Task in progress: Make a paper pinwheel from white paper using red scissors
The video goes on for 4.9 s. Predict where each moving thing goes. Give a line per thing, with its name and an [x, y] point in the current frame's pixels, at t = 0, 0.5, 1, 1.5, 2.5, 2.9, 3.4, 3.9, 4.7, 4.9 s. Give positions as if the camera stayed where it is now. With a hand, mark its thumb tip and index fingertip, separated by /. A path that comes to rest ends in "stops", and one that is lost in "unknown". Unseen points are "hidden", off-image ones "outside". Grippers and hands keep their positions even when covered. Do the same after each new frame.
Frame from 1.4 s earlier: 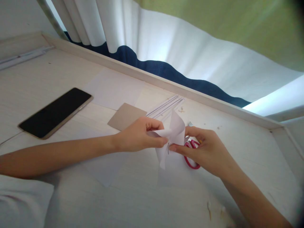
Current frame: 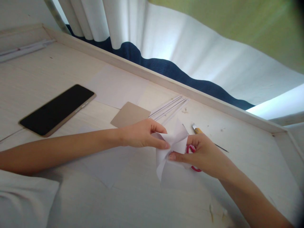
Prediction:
white paper pinwheel: [171, 146] [170, 147] [169, 147] [168, 147] [166, 149] [166, 150] [165, 151] [165, 150] [166, 144] [166, 144]
left hand: [170, 148]/[168, 148] [169, 148]/[166, 150] [167, 147]/[164, 149] [166, 148]/[162, 150] [164, 151]/[162, 153] [164, 154]/[164, 155] [164, 154]/[163, 156] [165, 151]/[161, 152] [165, 148]/[163, 147] [165, 148]/[163, 148]
right hand: [168, 157]/[173, 158] [167, 156]/[174, 157] [165, 156]/[171, 158] [162, 156]/[166, 154] [160, 160]/[164, 157] [160, 161]/[164, 158] [159, 162]/[167, 161] [161, 160]/[163, 157] [164, 148]/[167, 152] [164, 149]/[166, 152]

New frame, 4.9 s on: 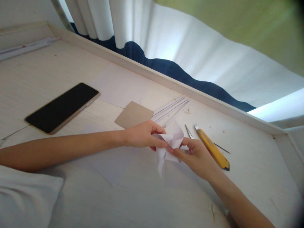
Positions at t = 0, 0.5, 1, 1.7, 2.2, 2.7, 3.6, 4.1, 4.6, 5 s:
white paper pinwheel: [170, 144] [171, 145] [170, 146] [170, 147] [169, 147] [167, 146] [167, 151] [167, 149] [168, 149] [169, 146]
left hand: [170, 148]/[167, 148] [169, 149]/[169, 149] [168, 150]/[169, 151] [169, 150]/[168, 151] [167, 150]/[165, 152] [165, 147]/[164, 150] [166, 151]/[163, 153] [166, 151]/[164, 152] [166, 152]/[165, 154] [168, 149]/[167, 153]
right hand: [169, 149]/[170, 152] [169, 150]/[173, 155] [168, 151]/[170, 153] [168, 151]/[170, 154] [167, 151]/[175, 157] [176, 150]/[176, 139] [173, 151]/[174, 152] [172, 151]/[180, 134] [172, 150]/[180, 127] [172, 148]/[180, 127]

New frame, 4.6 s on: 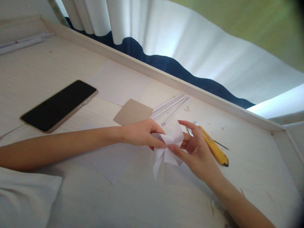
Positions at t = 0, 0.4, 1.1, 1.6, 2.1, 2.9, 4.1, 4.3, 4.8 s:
white paper pinwheel: [167, 146] [169, 143] [167, 144] [168, 143] [169, 142] [175, 119] [174, 119] stops
left hand: [166, 149]/[165, 151] [167, 146]/[167, 150] [165, 148]/[167, 149] [167, 146]/[167, 146] [169, 142]/[171, 138] [175, 125]/[175, 125] [171, 122]/[174, 120] [171, 123]/[172, 123] [171, 125]/[170, 127]
right hand: [171, 147]/[179, 124] [172, 145]/[180, 124] [170, 146]/[177, 126] [171, 145]/[179, 125] [172, 144]/[180, 124] [178, 124]/[192, 110] [196, 122]/[199, 117] [190, 133]/[189, 128] [176, 137]/[176, 130]

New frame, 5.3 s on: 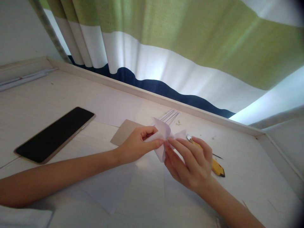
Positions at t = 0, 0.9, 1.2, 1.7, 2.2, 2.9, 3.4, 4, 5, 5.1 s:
white paper pinwheel: [165, 138] [165, 137] [165, 141] [163, 152] [163, 153] [171, 139] [170, 141] [164, 145] [168, 158] [166, 155]
cut cotton swab piece: [220, 227] [220, 227] [220, 227] [220, 227] [220, 227] [220, 227] [220, 227] [220, 227] [179, 167] [169, 160]
left hand: [164, 141]/[165, 141] [164, 141]/[163, 141] [162, 143]/[161, 145] [160, 158]/[157, 158] [159, 158]/[156, 159] [168, 146]/[169, 140] [167, 145]/[168, 139] [164, 148]/[159, 147] [166, 158]/[169, 157] [165, 157]/[168, 158]
right hand: [167, 156]/[166, 150] [171, 157]/[166, 144] [175, 154]/[176, 137] [168, 159]/[169, 159] [167, 159]/[163, 161] [171, 146]/[168, 143] [168, 147]/[165, 144] [221, 184]/[215, 174] [191, 181]/[183, 173] [179, 173]/[171, 167]

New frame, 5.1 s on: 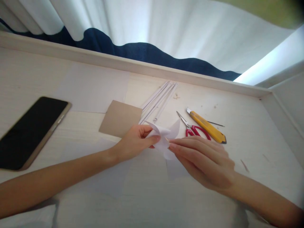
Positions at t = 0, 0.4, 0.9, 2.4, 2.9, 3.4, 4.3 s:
cut cotton swab piece: [167, 141] [160, 139] [160, 138] hidden hidden hidden hidden
left hand: [163, 138]/[166, 138] [159, 136]/[164, 139] [160, 136]/[164, 135] [157, 138]/[160, 143] [155, 138]/[159, 143] [156, 137]/[157, 144] [156, 136]/[162, 138]
right hand: [180, 154]/[170, 150] [170, 150]/[161, 146] [171, 150]/[163, 145] [165, 145]/[163, 144] [162, 145]/[163, 147] [164, 144]/[165, 150] [163, 148]/[162, 146]

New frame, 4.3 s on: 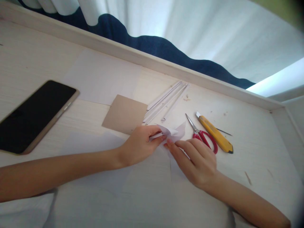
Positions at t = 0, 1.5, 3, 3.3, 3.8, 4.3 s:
left hand: [166, 137]/[170, 140] [171, 138]/[175, 139] [166, 137]/[167, 145] [165, 138]/[166, 146] [163, 139]/[162, 148] [162, 139]/[160, 148]
right hand: [173, 150]/[171, 148] [176, 147]/[173, 142] [170, 146]/[169, 148] [172, 147]/[170, 153] [168, 147]/[166, 148] [166, 145]/[166, 146]

